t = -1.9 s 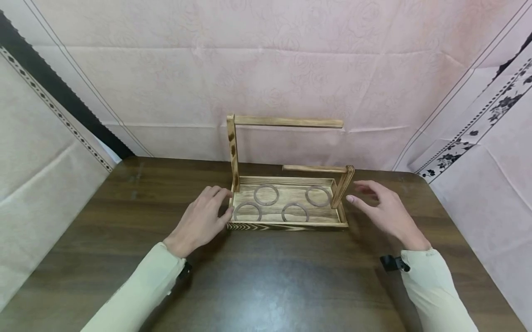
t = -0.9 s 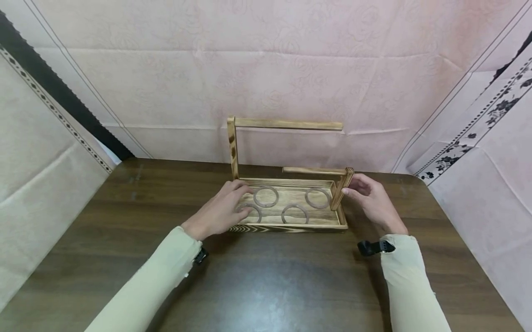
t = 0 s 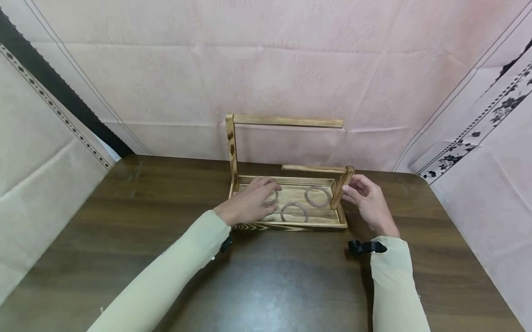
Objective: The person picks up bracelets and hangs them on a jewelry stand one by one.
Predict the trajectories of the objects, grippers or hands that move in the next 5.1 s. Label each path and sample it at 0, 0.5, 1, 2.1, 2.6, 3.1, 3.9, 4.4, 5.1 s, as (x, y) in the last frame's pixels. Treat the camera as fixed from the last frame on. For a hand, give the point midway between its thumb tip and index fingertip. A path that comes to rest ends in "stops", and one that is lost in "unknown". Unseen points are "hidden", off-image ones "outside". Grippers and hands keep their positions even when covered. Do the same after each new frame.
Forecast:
left hand: (279, 199) (289, 196) (294, 196) (309, 198) (318, 198) (319, 204) (326, 203) stops

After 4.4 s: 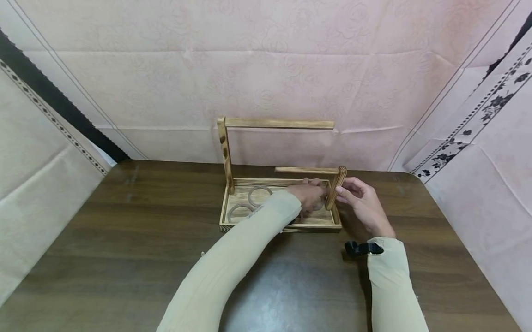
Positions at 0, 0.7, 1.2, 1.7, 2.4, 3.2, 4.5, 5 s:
translucent pale purple bracelet: (314, 198) (315, 199) (315, 202) (314, 202) (312, 204) (309, 203) (301, 201) (297, 200)
left hand: (320, 202) (319, 202) (319, 211) (321, 205) (316, 208) (314, 207) (306, 202) (302, 202)

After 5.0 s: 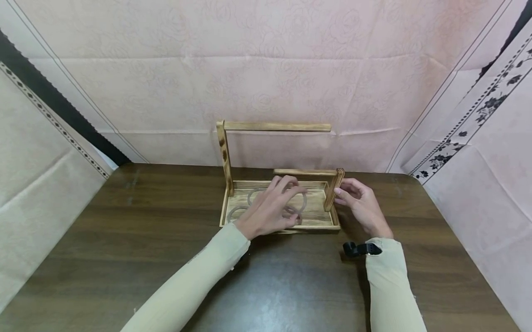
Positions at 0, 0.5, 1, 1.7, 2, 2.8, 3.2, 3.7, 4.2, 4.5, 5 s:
translucent pale purple bracelet: (295, 201) (289, 200) (284, 200) (275, 196) (272, 195) (270, 186) (273, 184) (279, 182) (283, 182) (286, 182) (291, 182)
left hand: (300, 203) (294, 202) (288, 201) (279, 197) (277, 195) (274, 187) (277, 184) (283, 183) (287, 182) (290, 182) (295, 183)

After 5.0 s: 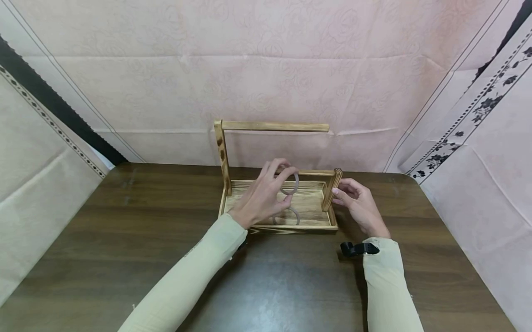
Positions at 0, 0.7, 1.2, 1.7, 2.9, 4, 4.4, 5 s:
translucent pale purple bracelet: (288, 182) (297, 182) (302, 183) (306, 183) (314, 183) (318, 183) stops
left hand: (293, 183) (301, 183) (306, 184) (310, 184) (319, 185) (324, 184) (320, 184) (307, 187)

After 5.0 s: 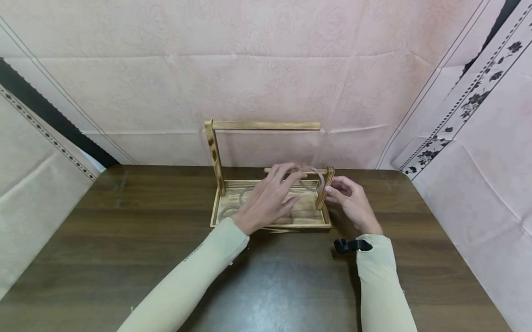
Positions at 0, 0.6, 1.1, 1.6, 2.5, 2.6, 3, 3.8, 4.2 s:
left hand: (300, 185) (294, 199) (291, 208) (288, 215) (283, 218) (283, 218) (283, 219) (282, 217) (286, 215)

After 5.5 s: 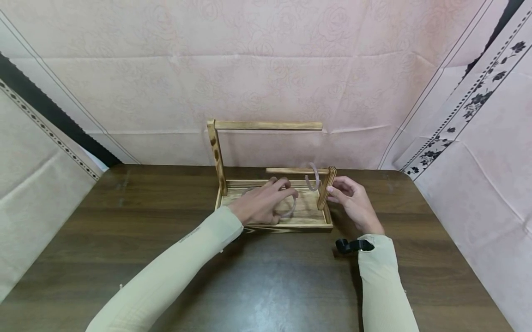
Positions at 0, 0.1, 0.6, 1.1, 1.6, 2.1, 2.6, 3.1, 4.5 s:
translucent pale purple bracelet: (283, 207) (284, 206) (283, 206) (283, 207) (281, 208) (279, 207) (274, 203) (268, 202) (267, 186)
left hand: (286, 208) (286, 207) (286, 210) (287, 210) (287, 210) (282, 208) (278, 208) (270, 204) (268, 188)

